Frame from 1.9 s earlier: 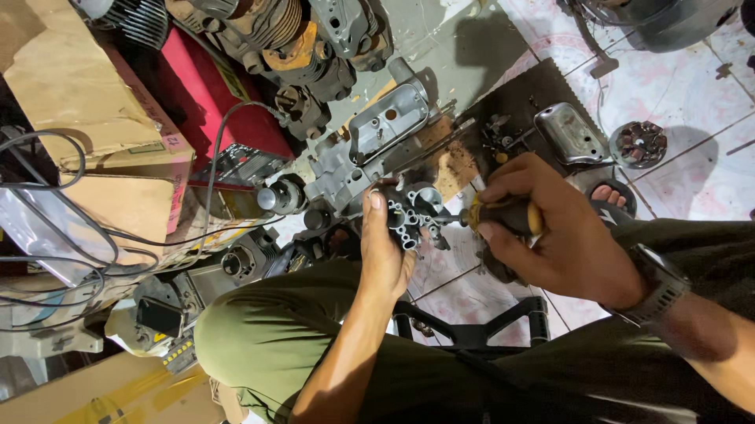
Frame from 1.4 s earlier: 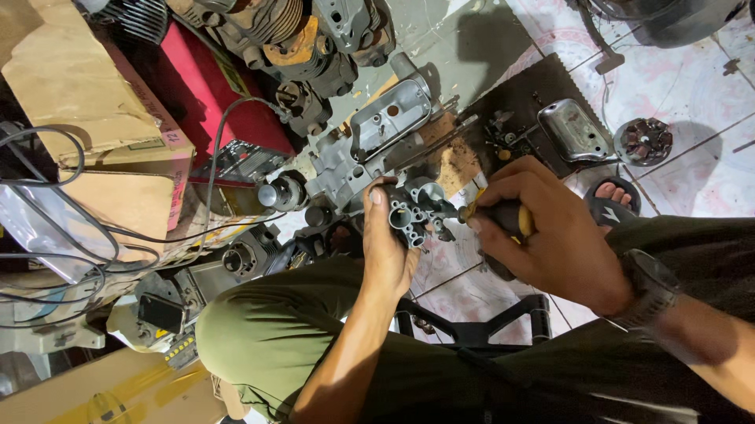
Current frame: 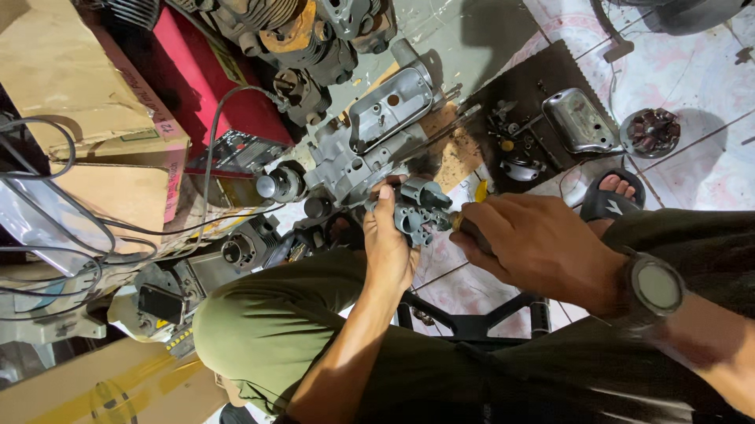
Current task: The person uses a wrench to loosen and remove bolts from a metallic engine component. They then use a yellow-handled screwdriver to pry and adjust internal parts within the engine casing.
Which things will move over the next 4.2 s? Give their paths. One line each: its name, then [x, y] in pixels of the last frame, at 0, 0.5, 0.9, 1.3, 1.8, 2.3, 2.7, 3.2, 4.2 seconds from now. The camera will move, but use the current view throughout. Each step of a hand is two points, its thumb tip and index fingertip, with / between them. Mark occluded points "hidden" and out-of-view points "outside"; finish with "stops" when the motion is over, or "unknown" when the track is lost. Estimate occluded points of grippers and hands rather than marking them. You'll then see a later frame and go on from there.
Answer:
yellow and black handled screwdriver: [467, 227] [468, 218] [466, 211] [466, 214] stops
left hand: [386, 187]/[407, 182] [388, 185]/[422, 188] [390, 187]/[437, 186] [390, 188]/[441, 184] [393, 187]/[444, 182] [394, 187]/[450, 185] [395, 187]/[450, 184] [395, 186]/[446, 182] [394, 187]/[442, 181]
right hand: [455, 239]/[470, 224] [459, 237]/[454, 207] [459, 234]/[459, 193] [460, 237]/[455, 197] [474, 233]/[448, 203] [460, 243]/[447, 209] [471, 235]/[452, 195] [455, 250]/[444, 207] [454, 250]/[441, 211]

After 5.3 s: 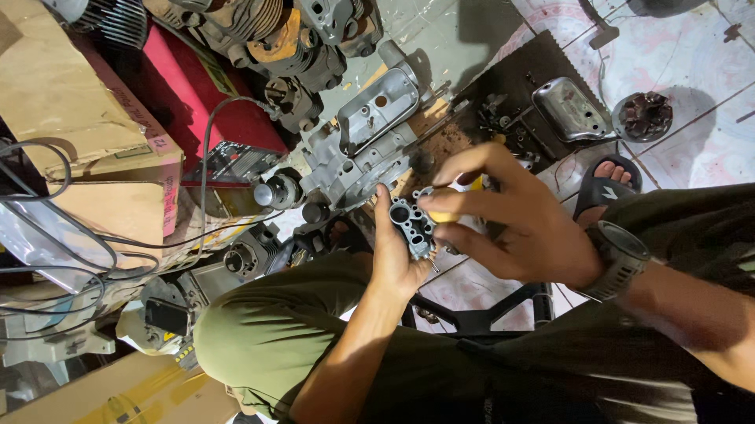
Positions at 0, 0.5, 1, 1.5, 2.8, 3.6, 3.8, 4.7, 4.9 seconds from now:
yellow and black handled screwdriver: [442, 208] [442, 210] [442, 208] [442, 210] [440, 203] [435, 203] [438, 200] [460, 193] [469, 203]
left hand: [382, 186]/[429, 188] [382, 187]/[426, 176] [381, 186]/[427, 185] [377, 187]/[427, 181] [377, 185]/[425, 186] [373, 187]/[417, 183] [374, 187]/[419, 182] [373, 190]/[403, 185] [374, 195]/[405, 194]
right hand: [441, 233]/[426, 207] [439, 244]/[424, 206] [451, 223]/[422, 190] [438, 236]/[420, 201] [439, 230]/[422, 176] [437, 234]/[419, 177] [438, 222]/[418, 177] [446, 216]/[446, 182] [457, 222]/[453, 199]

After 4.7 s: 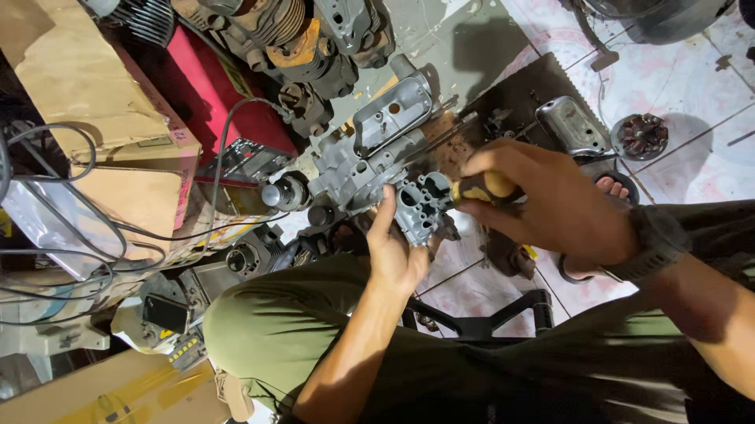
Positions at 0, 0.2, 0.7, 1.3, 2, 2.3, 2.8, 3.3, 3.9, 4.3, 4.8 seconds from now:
grey metal carburetor body: [421, 208] [421, 209] [418, 207] [464, 235] [415, 210] [436, 195] [449, 186] [440, 179] [413, 191] [403, 186] [384, 188]
yellow and black handled screwdriver: [479, 188] [486, 199] [505, 179] [484, 176] [525, 141] [536, 133] [549, 122] [522, 85] [491, 212] [473, 241] [461, 236]
left hand: [391, 187]/[419, 183] [391, 192]/[420, 193] [384, 184]/[428, 182] [494, 269]/[458, 186] [386, 197]/[413, 210] [410, 172]/[433, 196] [419, 167]/[445, 187] [403, 154]/[450, 151] [374, 173]/[417, 163] [363, 175]/[405, 162] [336, 179]/[389, 157]
right hand: [465, 210]/[466, 178] [473, 217]/[471, 195] [493, 196]/[487, 152] [502, 145]/[444, 167] [545, 187]/[565, 176] [556, 151]/[554, 173] [554, 133]/[554, 139] [504, 78]/[506, 86] [480, 223]/[464, 205] [462, 249]/[451, 244] [449, 246]/[437, 229]

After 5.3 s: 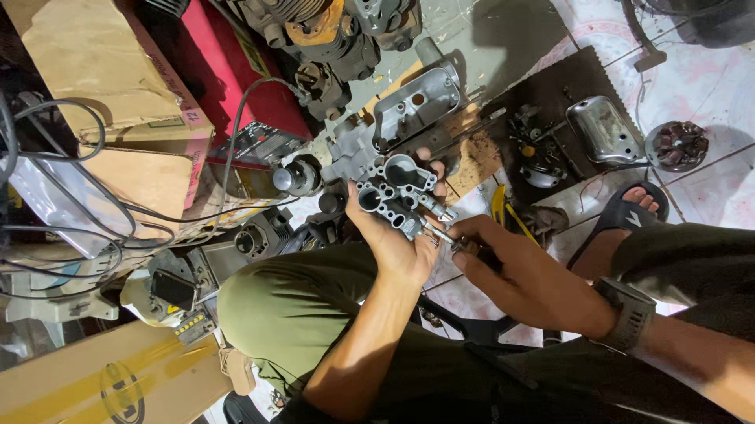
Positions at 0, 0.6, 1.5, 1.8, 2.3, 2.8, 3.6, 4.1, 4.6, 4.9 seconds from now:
yellow and black handled screwdriver: [474, 250] [474, 248] [476, 240] [476, 248] [467, 253] [464, 253] [466, 249] [469, 250] [466, 256] [457, 255]
left hand: [352, 184]/[411, 160] [351, 186]/[393, 159] [341, 178]/[382, 148] [338, 185]/[390, 153] [341, 188]/[382, 161] [340, 188]/[382, 161] [341, 187]/[382, 157] [338, 189]/[378, 158] [338, 191]/[376, 158] [342, 189]/[383, 160]
right hand: [461, 261]/[450, 237] [458, 258]/[447, 235] [466, 245]/[452, 218] [470, 245]/[441, 236] [462, 253]/[441, 250] [464, 253]/[441, 248] [467, 250]/[442, 244] [464, 256]/[442, 251] [454, 259]/[442, 246] [445, 262]/[443, 251]

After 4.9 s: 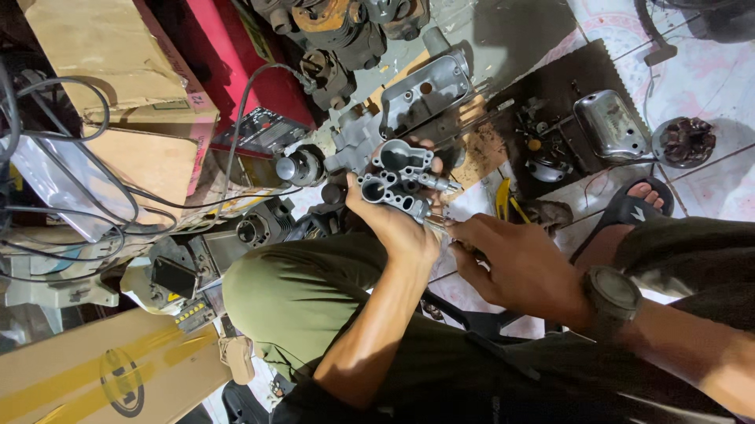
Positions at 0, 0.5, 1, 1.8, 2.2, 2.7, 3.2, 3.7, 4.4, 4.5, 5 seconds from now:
grey metal carburetor body: [401, 179] [396, 178] [413, 172] [431, 177] [430, 178] [434, 178] [437, 182] [433, 185] stops
yellow and black handled screwdriver: [465, 245] [480, 240] [506, 205] [485, 208] [485, 207] [479, 210] [463, 211] [457, 205] [452, 211] stops
left hand: [349, 175]/[392, 147] [343, 173]/[379, 137] [354, 180]/[403, 135] [396, 176]/[447, 155] [395, 178]/[441, 155] [400, 183]/[449, 191] [406, 183]/[482, 179] [409, 180]/[470, 174] [411, 184]/[462, 174] [409, 184]/[476, 178] [411, 184]/[468, 184]
right hand: [453, 252]/[450, 240] [465, 247]/[458, 219] [490, 222]/[507, 181] [465, 227]/[478, 194] [475, 225]/[484, 186] [461, 226]/[467, 187] [453, 241]/[468, 194] [466, 233]/[456, 178] [476, 245]/[452, 191] [469, 253]/[448, 200] [465, 242]/[457, 192]

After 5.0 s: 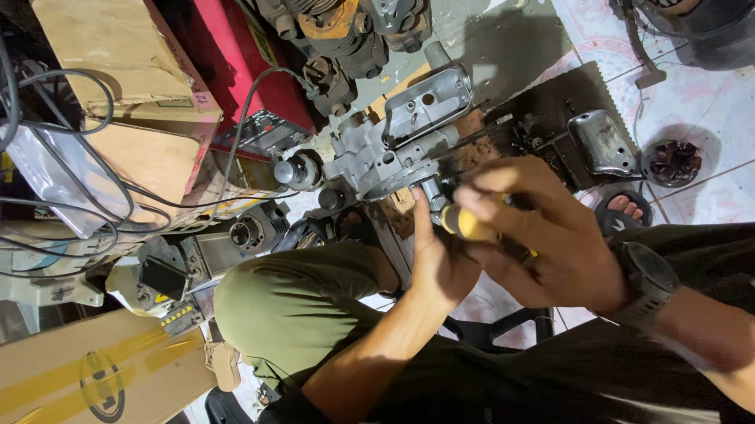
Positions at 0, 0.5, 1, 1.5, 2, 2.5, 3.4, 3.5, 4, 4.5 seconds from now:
left hand: [415, 192]/[471, 194] [413, 191]/[460, 186] [415, 190]/[482, 182] [415, 189]/[468, 190] [414, 192]/[465, 187] [414, 190]/[468, 199] [415, 189]/[474, 184] [419, 190]/[472, 193] [417, 189]/[461, 187] [417, 188]/[468, 187]
right hand: [475, 250]/[471, 200] [493, 249]/[466, 196] [476, 252]/[460, 207] [485, 252]/[465, 198] [485, 242]/[468, 197] [461, 265]/[453, 214] [482, 253]/[463, 192] [459, 256]/[459, 209] [500, 236]/[473, 179] [466, 244]/[457, 208]

